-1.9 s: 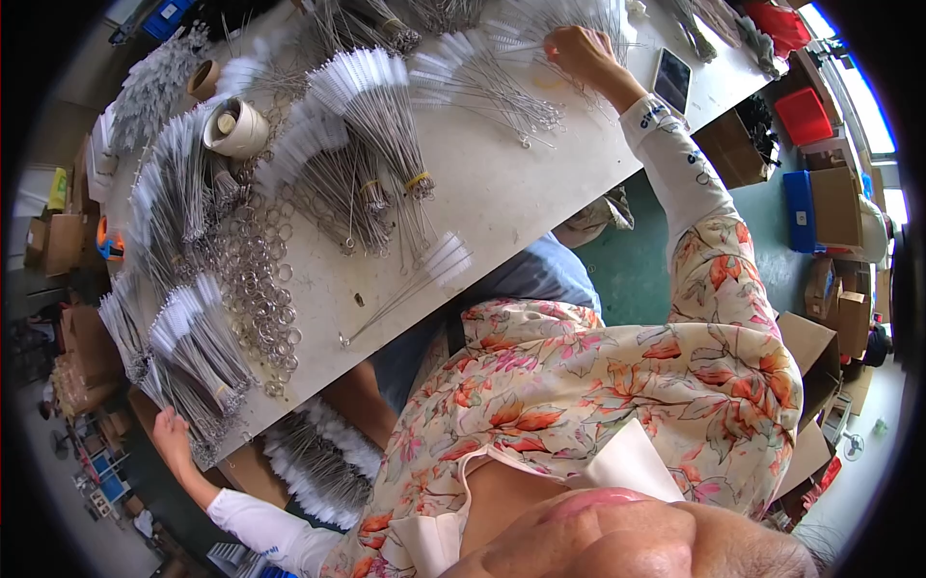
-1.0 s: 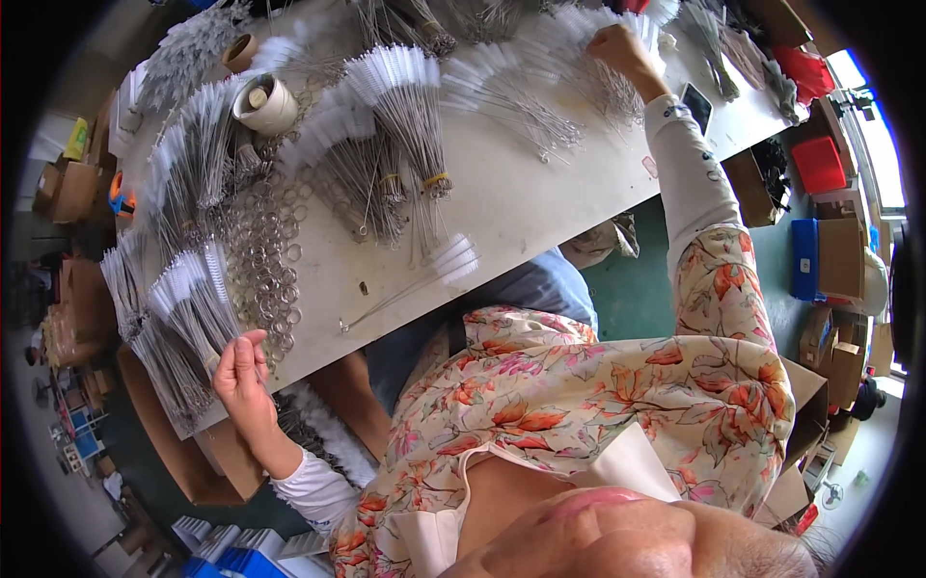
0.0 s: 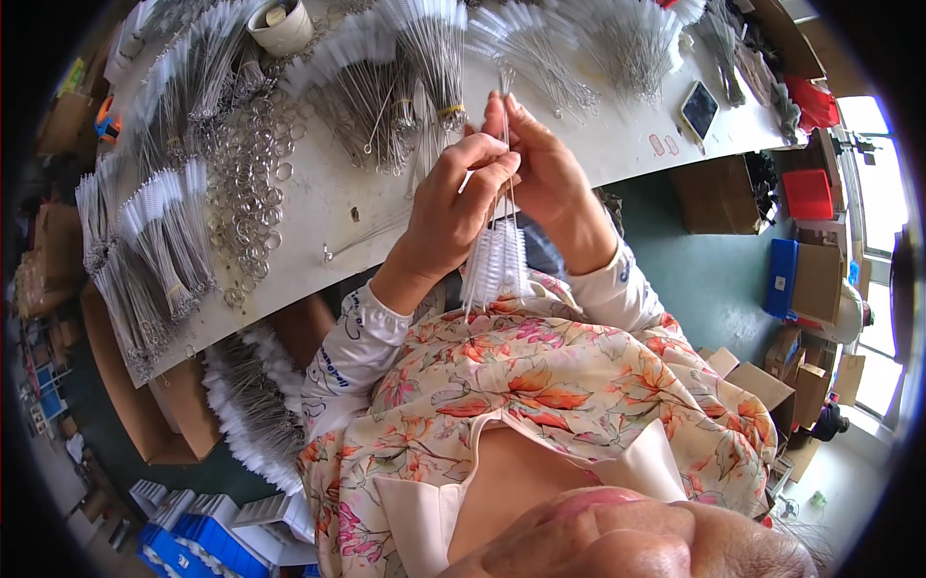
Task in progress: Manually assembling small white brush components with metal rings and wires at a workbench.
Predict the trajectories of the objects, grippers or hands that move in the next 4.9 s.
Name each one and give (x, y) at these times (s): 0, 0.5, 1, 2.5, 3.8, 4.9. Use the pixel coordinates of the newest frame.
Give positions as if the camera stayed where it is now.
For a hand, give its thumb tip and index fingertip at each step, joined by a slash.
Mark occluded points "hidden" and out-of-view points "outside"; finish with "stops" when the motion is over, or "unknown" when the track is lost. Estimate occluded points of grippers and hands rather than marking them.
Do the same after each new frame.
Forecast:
set of thin white brushes on a metal ring: (383, 230) (383, 230) (383, 230) (424, 252) (370, 281) (280, 365)
bunch of white wire brushes: (499, 210) (476, 191) (665, 157) (382, 213) (364, 248) (280, 364)
left hand: (512, 177)/(519, 154) (479, 212)/(471, 180) (354, 251)/(333, 242) (369, 237)/(358, 200) (331, 252)/(340, 248) (326, 395)/(322, 392)
right hand: (515, 100)/(481, 105) (509, 185)/(508, 184) (582, 167)/(584, 166) (397, 210)/(386, 223) (377, 247)/(369, 245) (401, 290)/(392, 288)

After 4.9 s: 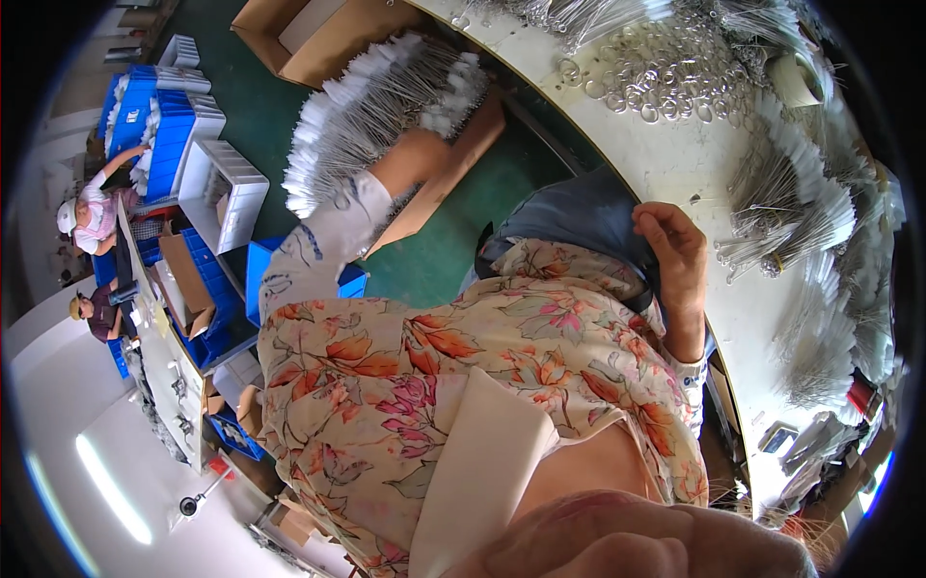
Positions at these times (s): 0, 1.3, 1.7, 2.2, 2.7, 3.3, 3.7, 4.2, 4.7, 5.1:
bunch of thin white wire brushes: hidden hidden hidden outside hidden outside outside (755, 40) (773, 218) (749, 268)
left hand: (437, 163)/(436, 157) outside outside outside unknown
right hand: (644, 220)/(638, 209) (798, 91)/(804, 89) (797, 88)/(796, 83) (804, 93)/(801, 89) (825, 126)/(822, 126) (867, 176)/(863, 180) (869, 230)/(868, 236) unknown

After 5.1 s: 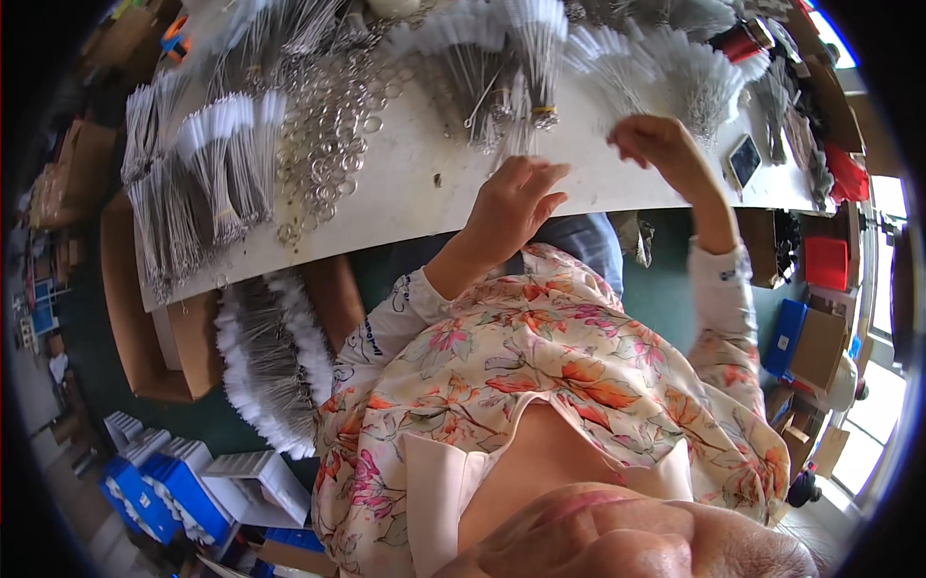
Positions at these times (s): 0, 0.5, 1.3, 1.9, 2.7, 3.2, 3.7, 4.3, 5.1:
bunch of thin white wire brushes: (549, 189) (594, 245) (455, 148) (577, 151) (525, 217) (631, 173) (459, 172) (426, 190) (482, 175)
metal ring: hidden hidden (430, 132) (439, 173) (504, 192) (470, 188) (436, 186) (418, 173) (379, 198)
left hand: (560, 199)/(567, 169) (540, 229)/(538, 214) (429, 116)/(425, 122) (445, 159)/(444, 130) (486, 193)/(507, 171) (497, 201)/(514, 189) (446, 188)/(435, 143) (408, 172)/(413, 133) (264, 173)/(259, 176)
right hand: (617, 132)/(617, 148) (545, 217)/(546, 238) (480, 139)/(467, 136) (480, 193)/(480, 184) (519, 232)/(507, 229) (535, 234)/(519, 219) (490, 158)/(470, 171) (452, 179)/(447, 189) (430, 69)/(437, 59)

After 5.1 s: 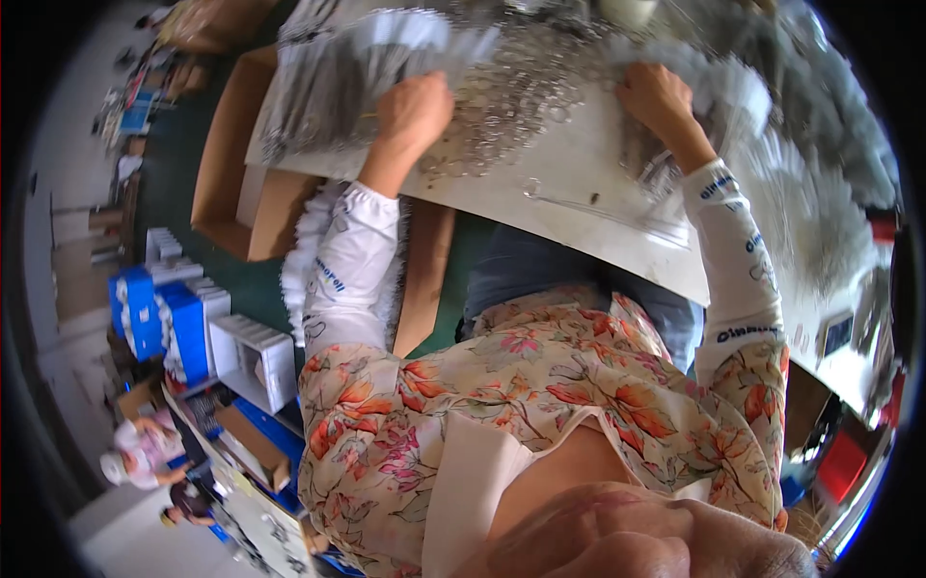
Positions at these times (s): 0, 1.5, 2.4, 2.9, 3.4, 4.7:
bunch of white wire brushes: hidden outside (511, 38) (669, 161) (669, 274) (640, 268)
left hand: (441, 90)/(434, 90) (435, 33)/(442, 26) (495, 74)/(511, 82) (710, 153)/(712, 150) (701, 242)/(731, 247) (632, 270)/(639, 247)
right hand: (623, 87)/(632, 82) (767, 162)/(770, 164) (874, 235)/(868, 235) (756, 192)/(744, 154) (753, 229)/(741, 209) (643, 265)/(634, 271)

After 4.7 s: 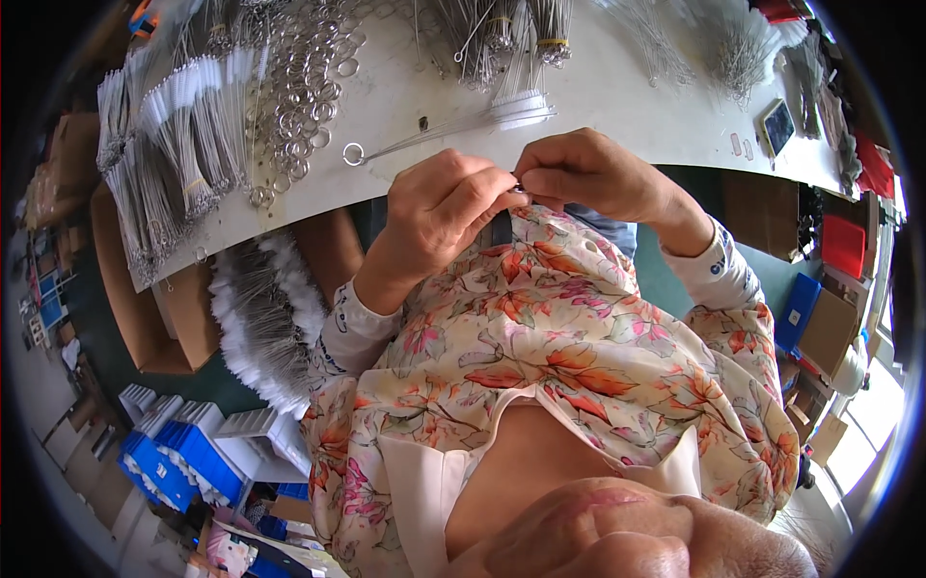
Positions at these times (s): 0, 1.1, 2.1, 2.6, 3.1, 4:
bunch of thin white wire brushes: (456, 127) (448, 140) (258, 112) (245, 141) (234, 160) hidden
metal ring: (353, 153) (347, 166) (263, 95) (209, 100) (217, 139) hidden
bunch of white wire brushes: (524, 189) (644, 154) (271, 70) (236, 90) (235, 122) hidden
left hand: (516, 197)/(506, 169) (346, 170)/(336, 177) (274, 120)/(230, 67) (210, 102)/(205, 60) (189, 143)/(207, 126) (144, 214)/(157, 179)
right hand: (526, 184)/(521, 195) (540, 157)/(533, 156) (272, 50)/(284, 80) (252, 85)/(259, 86) (246, 119)/(247, 112) (234, 191)/(197, 158)

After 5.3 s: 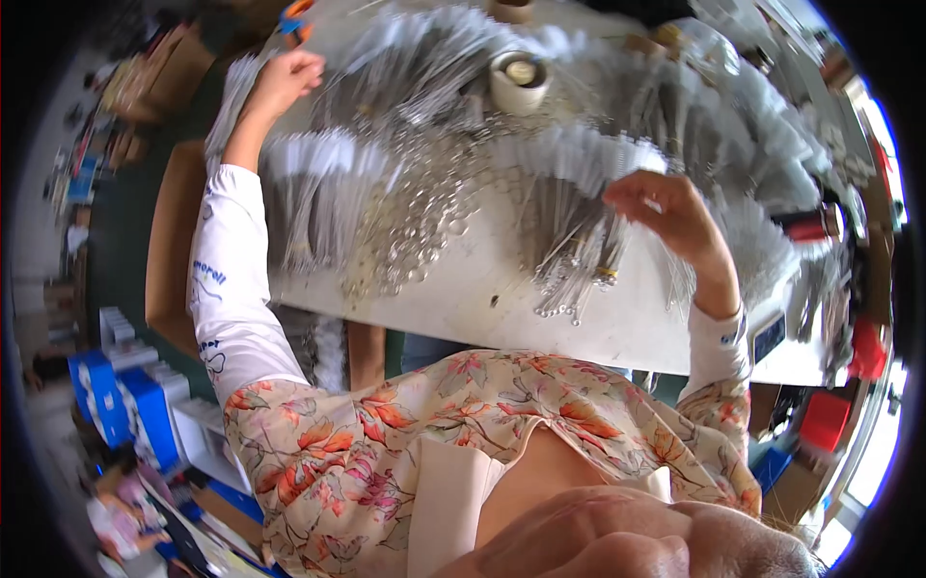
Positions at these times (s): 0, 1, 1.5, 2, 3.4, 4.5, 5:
bunch of thin white wire brushes: hidden hidden (402, 35) outside (390, 134) (598, 281) (578, 306)
left hand: (319, 69)/(323, 67) (395, 76)/(386, 74) (401, 55)/(393, 56) (350, 4)/(363, 7) (390, 160)/(409, 170) (617, 260)/(643, 251) (585, 323)/(586, 292)
right hand: (619, 202)/(609, 194) outside/(598, 8) (604, 80)/(607, 76) (711, 82)/(711, 83) (761, 100)/(757, 107) (654, 196)/(637, 186) (579, 302)/(568, 301)

